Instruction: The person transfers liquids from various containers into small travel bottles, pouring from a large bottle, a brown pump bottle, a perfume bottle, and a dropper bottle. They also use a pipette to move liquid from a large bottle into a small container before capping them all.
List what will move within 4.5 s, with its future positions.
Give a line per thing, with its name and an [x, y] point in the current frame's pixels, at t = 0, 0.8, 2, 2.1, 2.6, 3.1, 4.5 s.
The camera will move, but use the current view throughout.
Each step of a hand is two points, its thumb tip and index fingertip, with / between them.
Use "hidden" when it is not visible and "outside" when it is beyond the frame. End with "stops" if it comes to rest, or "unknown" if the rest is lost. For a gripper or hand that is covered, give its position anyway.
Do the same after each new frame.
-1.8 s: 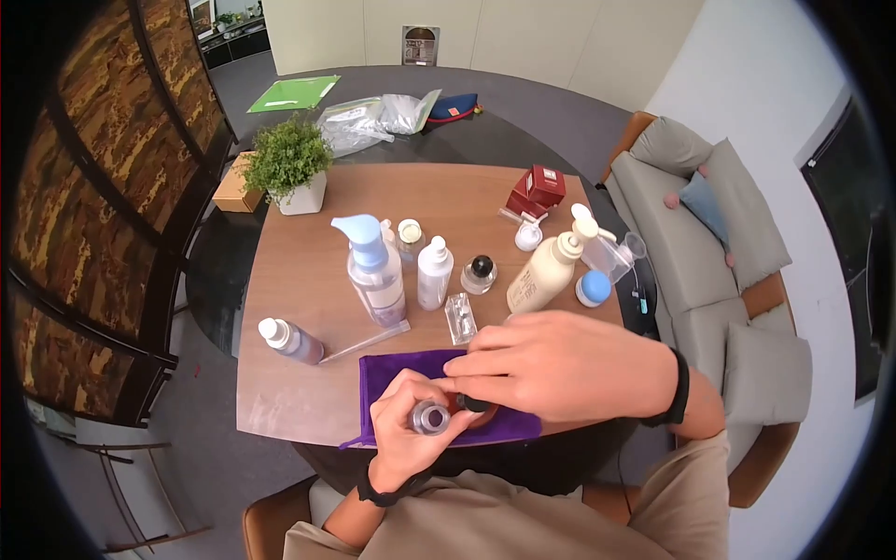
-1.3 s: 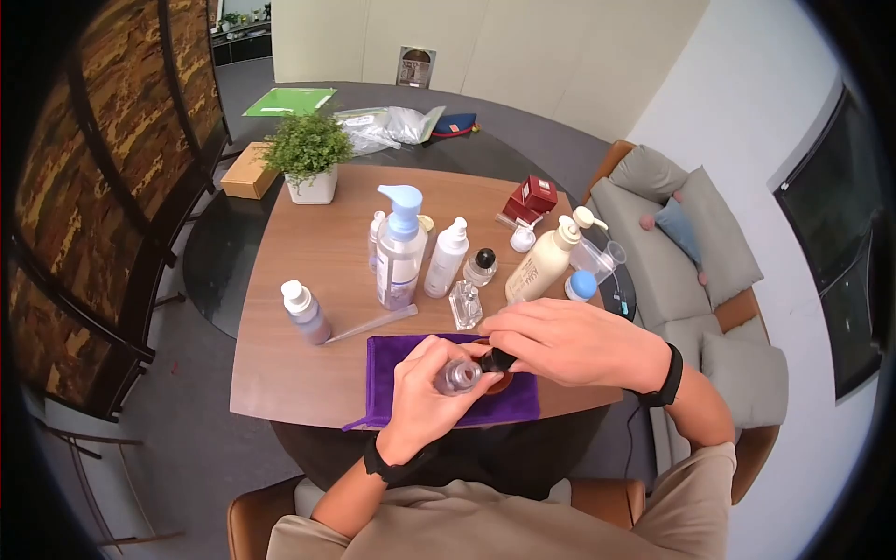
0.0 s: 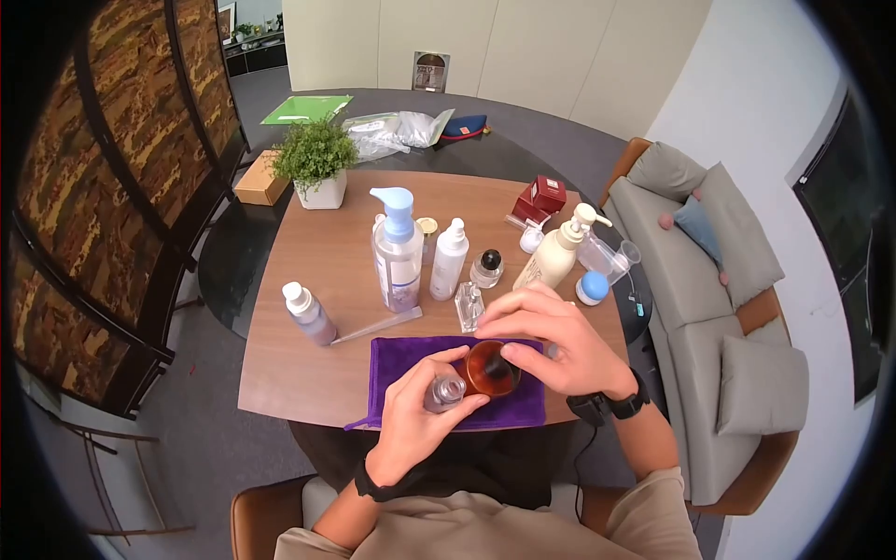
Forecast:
small clear open-neck bottle: [444, 393] [448, 384] [392, 395] stops
amber bottle with black pump: [490, 368] [474, 362] [351, 289] [347, 293] [345, 303] [346, 307] [344, 273]
left hand: [485, 400]/[453, 384] [473, 390]/[450, 365] [422, 393]/[403, 385] [422, 392]/[403, 383] [428, 387]/[411, 377] stops
right hand: [506, 353]/[486, 335] [461, 353]/[453, 347] [365, 297]/[354, 274] [354, 297]/[344, 273] [342, 282]/[341, 261] [329, 280]/[320, 252] [442, 259]/[458, 224]

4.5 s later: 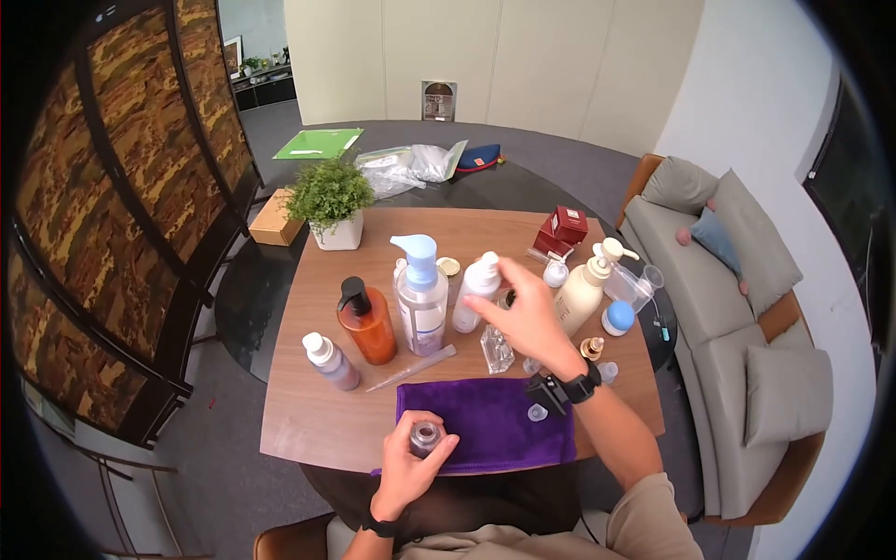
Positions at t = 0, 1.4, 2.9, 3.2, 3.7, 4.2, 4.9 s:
small clear open-neck bottle: [424, 437] [456, 424] [444, 426] [448, 424] [442, 421] [447, 429] [424, 419]
white spray bottle: [476, 293] [492, 415] [483, 413] [484, 408] [476, 417] [485, 421] [489, 413]
left hand: [455, 436]/[439, 425] [489, 429]/[451, 417] [481, 428]/[445, 417] [475, 428]/[448, 416] [476, 430]/[439, 415] [482, 436]/[445, 423] [460, 424]/[437, 412]
right hand: [468, 304]/[482, 267] [466, 416]/[473, 418] [467, 422]/[460, 404] [468, 420]/[463, 404] [454, 416]/[463, 423] [460, 418]/[471, 428] [489, 438]/[478, 395]

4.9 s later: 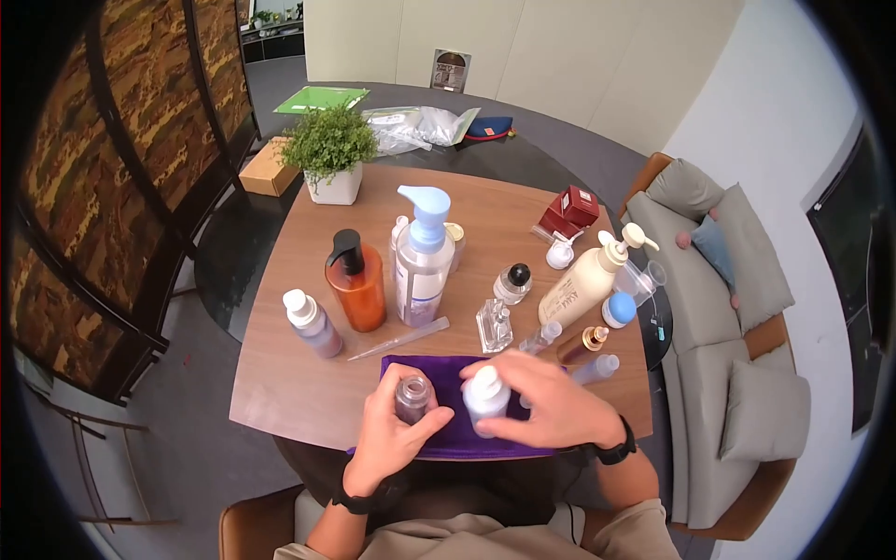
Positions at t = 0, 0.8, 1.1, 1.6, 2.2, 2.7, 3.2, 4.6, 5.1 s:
small clear open-neck bottle: [412, 398] [428, 410] [428, 411] [432, 413] [437, 415] [433, 412] [448, 401] [455, 390] [463, 394]
white spray bottle: [486, 398] [474, 278] stops
cream pump bottle: [582, 284] [582, 284] [582, 284] [582, 283] [629, 343] [497, 388] [506, 395] [505, 404] [519, 402]
left hand: [452, 406]/[427, 391] [463, 420]/[443, 398] [462, 423]/[443, 400] [465, 425]/[446, 401] [470, 427]/[451, 405] [481, 428]/[452, 392] [500, 419]/[471, 371] [501, 402]/[466, 365] [511, 403]/[477, 370]
right hand: [484, 425]/[476, 377] [465, 289]/[482, 248] [512, 293]/[528, 233] [625, 256]/[615, 232] [672, 292]/[708, 250] [475, 392]/[522, 355] [505, 374]/[486, 366] [514, 357]/[498, 353] [525, 359]/[508, 362]

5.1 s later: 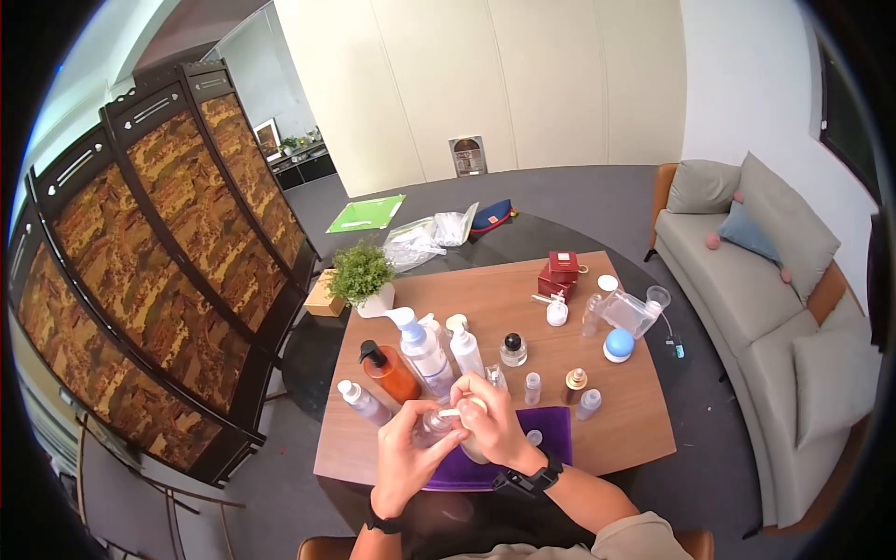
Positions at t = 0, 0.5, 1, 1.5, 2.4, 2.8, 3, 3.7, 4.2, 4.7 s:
small clear open-neck bottle: [430, 426] [415, 429] [418, 427] [414, 425] [464, 446] stops
cream pump bottle: [475, 431] [460, 425] [469, 432] [462, 431] [561, 320] [545, 338] stops
left hand: [465, 431]/[439, 411] [451, 434]/[424, 414] [453, 438]/[428, 412] [445, 433]/[420, 412] [491, 453]/[473, 436] stops
right hand: [458, 400]/[456, 404] [437, 407]/[440, 408] [439, 407]/[443, 411] [428, 408]/[433, 409] [585, 237]/[567, 270] [549, 273]/[541, 294] [543, 283]/[533, 300] [553, 337]/[563, 311] [485, 394]/[496, 353] [492, 381]/[496, 356]

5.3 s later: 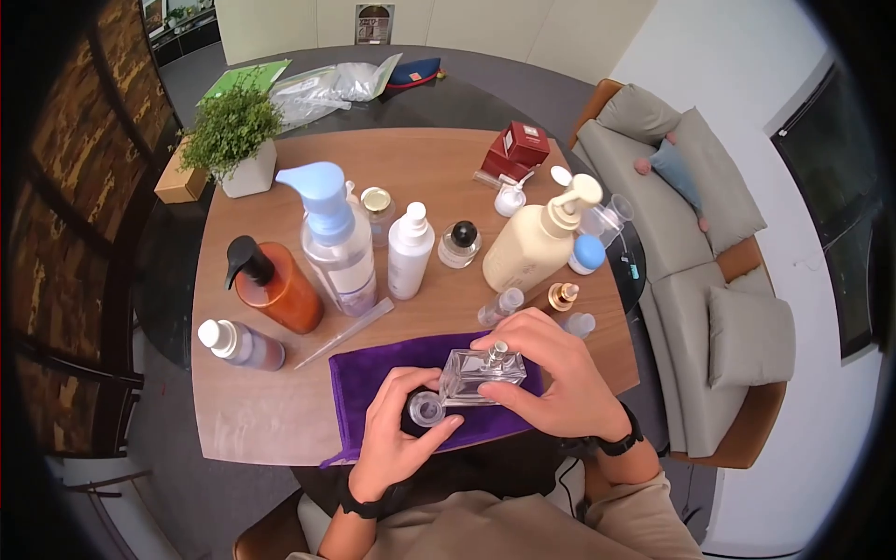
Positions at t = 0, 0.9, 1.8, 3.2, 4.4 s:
small clear open-neck bottle: [424, 410] [425, 431] [440, 438] [439, 431] [433, 429]
rectangular glass perfume bottle: [482, 375] [475, 419] [477, 418] [474, 425] [467, 421]
left hand: [458, 419]/[437, 376] [467, 433]/[451, 396] [469, 445]/[440, 414] [469, 440]/[439, 410] [467, 438]/[436, 411]
right hand: [483, 392]/[482, 348] [493, 418]/[443, 384] [457, 456]/[457, 390] [452, 444]/[452, 403] [444, 442]/[446, 401]

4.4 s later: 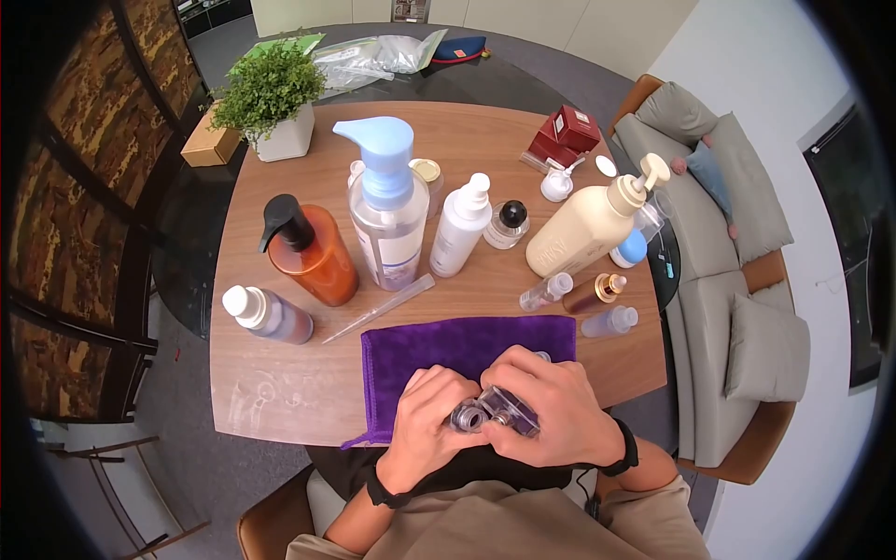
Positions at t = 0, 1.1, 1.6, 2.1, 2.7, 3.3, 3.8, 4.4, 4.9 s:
small clear open-neck bottle: [469, 416] [465, 416] [447, 401] [426, 387] [440, 393] [450, 392] [463, 381] stops
rectangular glass perfume bottle: [508, 410] [502, 407] [490, 372] [491, 315] [475, 280] [479, 261] stops
slim clear travel bottle: [546, 291] [546, 291] [546, 291] [546, 291] [546, 291] [537, 292] [546, 307] [536, 281] [539, 270]
left hand: [503, 427]/[474, 397] [502, 427]/[472, 399] [493, 413]/[458, 387] [462, 382]/[437, 366] [470, 392]/[444, 361] [481, 400]/[451, 369] [489, 404]/[458, 354] [452, 428]/[406, 394] [293, 337]/[241, 294]
right hand: [482, 431]/[488, 388] [478, 428]/[485, 388] [483, 425]/[473, 339] [481, 352]/[494, 277] [483, 307]/[481, 249] [566, 289]/[573, 258] [576, 309]/[581, 293] [550, 281]/[558, 269] [547, 353]/[566, 321]

